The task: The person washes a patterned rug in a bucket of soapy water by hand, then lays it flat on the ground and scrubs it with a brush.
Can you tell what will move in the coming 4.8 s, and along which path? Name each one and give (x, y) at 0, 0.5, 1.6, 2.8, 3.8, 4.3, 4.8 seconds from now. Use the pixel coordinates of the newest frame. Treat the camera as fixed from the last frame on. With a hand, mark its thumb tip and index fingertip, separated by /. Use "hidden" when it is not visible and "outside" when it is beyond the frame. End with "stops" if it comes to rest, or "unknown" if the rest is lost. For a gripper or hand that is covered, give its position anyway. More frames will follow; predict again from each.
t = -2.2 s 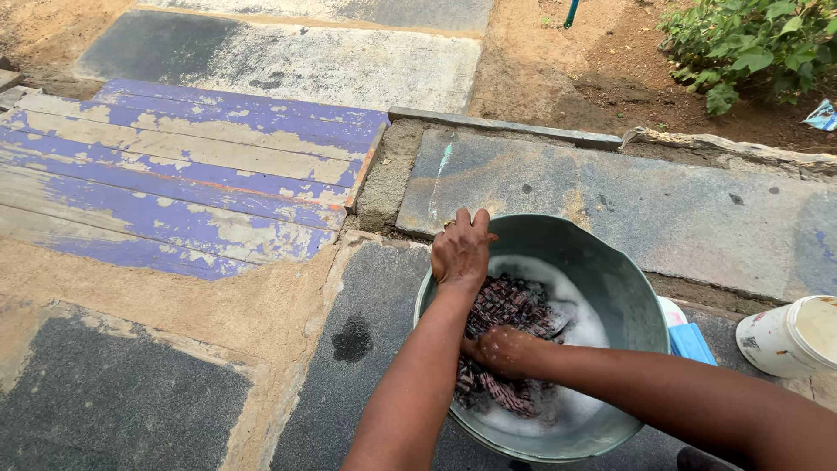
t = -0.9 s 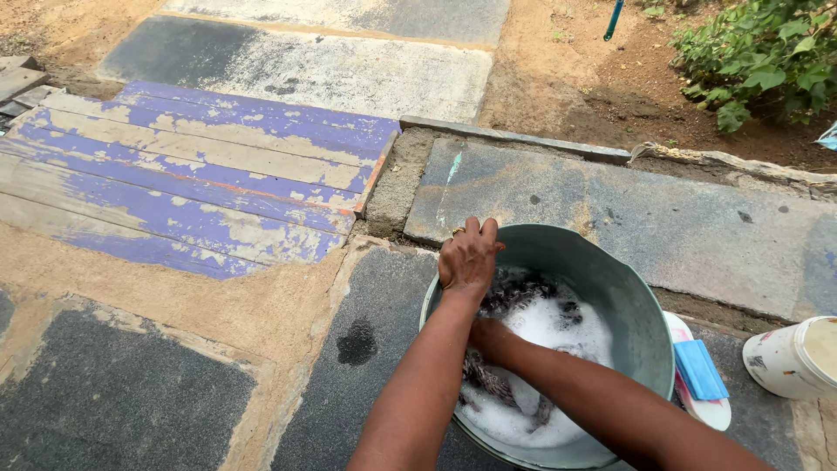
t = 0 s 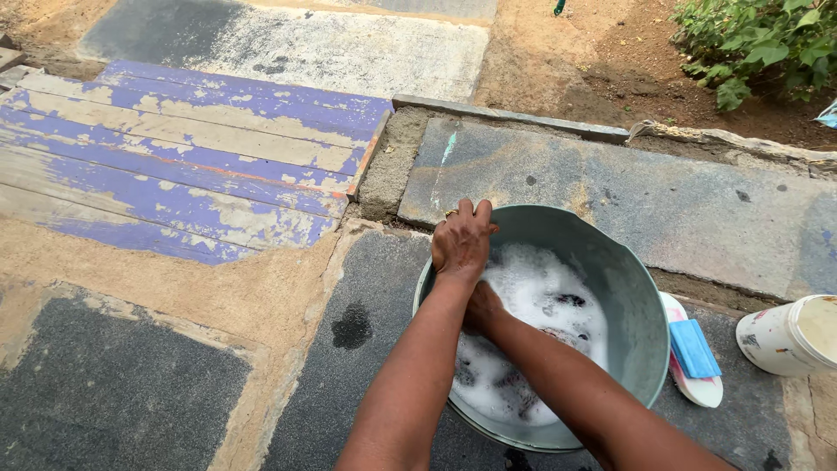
dark pink patterned rug: (517, 353) (502, 342) (499, 328) (516, 341) (480, 314) (479, 312) (494, 321)
left hand: (498, 228)/(479, 216) (499, 231)/(479, 217) (537, 387)/(519, 312) (488, 309)/(500, 300) (535, 360)/(531, 355) (532, 312)/(530, 308) (529, 380)/(532, 371)
right hand: (456, 315)/(443, 302) (525, 338)/(497, 333) (552, 275)/(548, 275) (536, 265)/(530, 258) (537, 268)/(529, 263) (548, 267)/(540, 263) (542, 272)/(536, 268)

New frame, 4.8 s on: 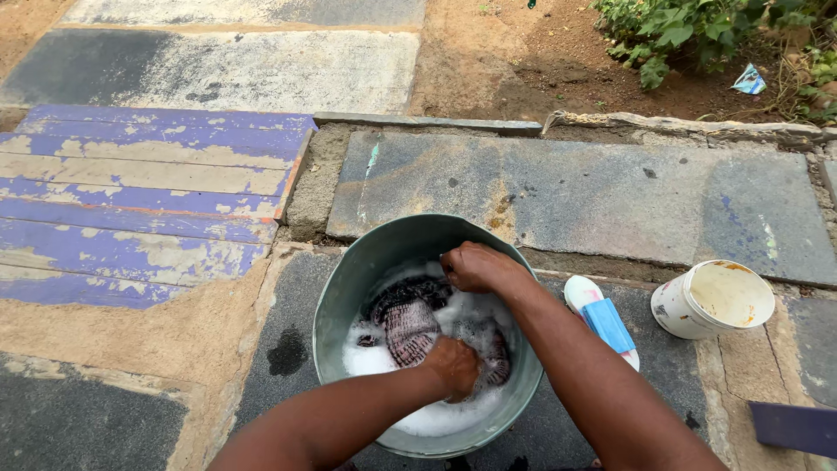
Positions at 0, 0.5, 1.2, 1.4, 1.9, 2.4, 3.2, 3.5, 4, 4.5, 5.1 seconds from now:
dark pink patterned rug: (421, 330) (420, 324) (419, 315) (424, 327) (425, 323) (456, 344) (426, 332) (428, 333) (437, 322) (460, 328) (471, 327)
left hand: (457, 383)/(462, 374) (469, 340)/(479, 323) (476, 356)/(482, 344) (487, 368)/(487, 356) (484, 381)/(479, 376) (489, 367)/(473, 349) (386, 251)/(394, 239) (376, 243)/(395, 236) (380, 240)/(403, 235) (385, 236)/(402, 243) (389, 239)/(404, 242)
right hand: (454, 277)/(450, 274) (460, 276)/(453, 273) (461, 273)/(455, 272) (458, 275)/(455, 274) (457, 279)/(449, 275) (451, 268)/(450, 263) (431, 338)/(398, 279) (418, 329)/(391, 276) (442, 382)/(405, 358) (429, 336)/(412, 316) (437, 368)/(424, 359)

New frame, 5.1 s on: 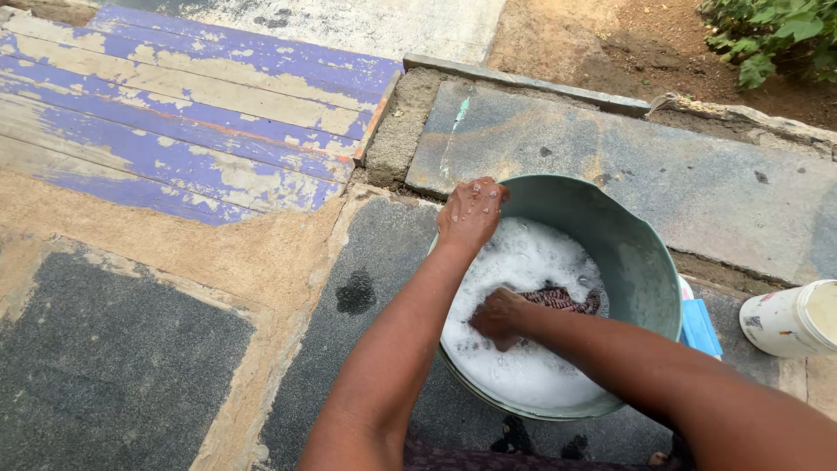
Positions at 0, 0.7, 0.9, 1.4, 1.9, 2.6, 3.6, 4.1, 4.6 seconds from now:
dark pink patterned rug: (547, 301) (517, 320) (509, 324) (523, 303) (516, 291) (528, 302) (506, 277) (513, 296) (502, 276)
right hand: (506, 335)/(491, 324) (501, 270)/(498, 252) (507, 278)/(502, 262) (528, 326)/(473, 288) (495, 305)/(466, 273) (500, 350)/(484, 337) (505, 336)/(485, 326) (503, 294)/(495, 291) (478, 357)/(468, 346)

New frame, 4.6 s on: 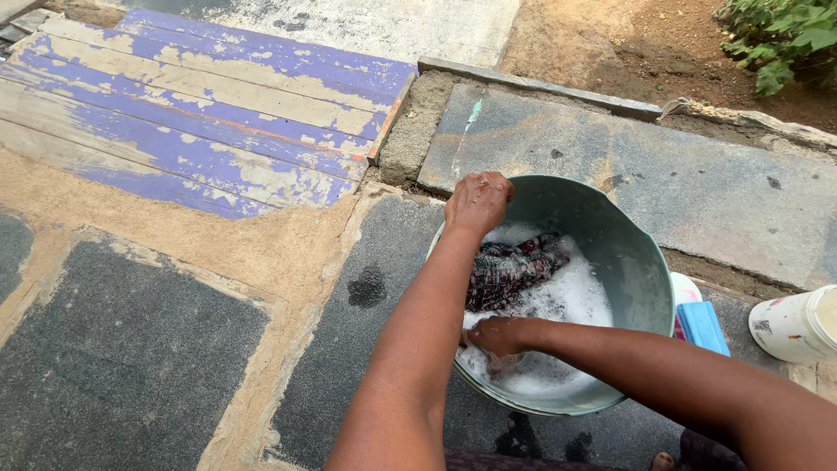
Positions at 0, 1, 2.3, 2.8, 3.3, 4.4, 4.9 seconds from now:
dark pink patterned rug: (510, 277) (517, 310) (523, 329) (520, 322) (511, 306) (511, 321) (528, 268)
left hand: (492, 196)/(504, 200) (497, 196)/(509, 197) (503, 183)/(498, 190) (502, 180)/(500, 201) (507, 181)/(499, 183) (497, 179)/(499, 201) (489, 194)/(503, 200)
right hand: (484, 357)/(474, 347) (485, 279)/(496, 242) (495, 328)/(501, 309) (497, 277)/(507, 272) (489, 279)/(495, 277) (484, 281)/(507, 281) (506, 251)/(532, 240)

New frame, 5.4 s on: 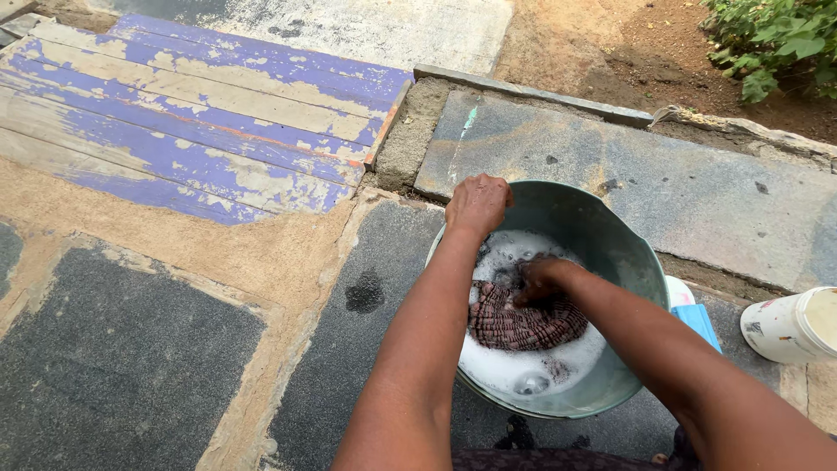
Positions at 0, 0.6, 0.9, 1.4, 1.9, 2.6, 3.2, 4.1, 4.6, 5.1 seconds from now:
dark pink patterned rug: (521, 317) (527, 304) (536, 298) (575, 275) (521, 290) (524, 310) (497, 310) (525, 300) (493, 315) (537, 284)
left hand: (493, 199)/(508, 203) (492, 194)/(500, 196) (494, 194)/(496, 198) (492, 194)/(504, 199) (494, 193)/(504, 198) (495, 189)/(495, 194) (496, 181)/(496, 202) (501, 177)/(494, 195) (502, 178)/(500, 196) (497, 168)/(492, 176)
right hand: (512, 301)/(530, 295) (514, 300)/(517, 281) (519, 298)/(517, 279) (592, 242)/(560, 219) (510, 266)/(529, 232) (505, 314)/(506, 306) (490, 275)/(497, 275) (512, 310)/(500, 301) (487, 259)/(491, 260) (490, 303)/(490, 301)

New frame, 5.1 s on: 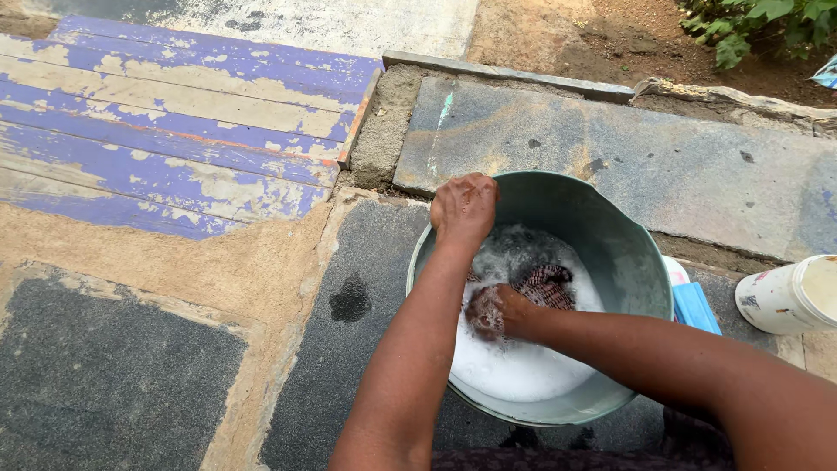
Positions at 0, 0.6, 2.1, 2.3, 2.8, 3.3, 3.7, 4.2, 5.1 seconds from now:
dark pink patterned rug: (534, 293) (533, 310) (531, 327) (500, 302) (455, 287) (470, 306) (458, 281) (513, 311) (477, 298)
left hand: (484, 178)/(479, 186) (488, 195)/(484, 203) (455, 221)/(458, 223) (520, 270)/(494, 234) (521, 321)/(506, 293) (515, 360)/(507, 340) (506, 345)/(497, 330) (541, 276)/(530, 254) (524, 333)/(530, 316)
right hand: (486, 316)/(486, 313) (496, 344)/(502, 341) (533, 267)/(537, 257) (552, 224)/(551, 205) (543, 245)/(549, 225) (543, 251)/(549, 228) (542, 246)/(548, 222) (533, 247)/(546, 227) (545, 247)/(552, 228)

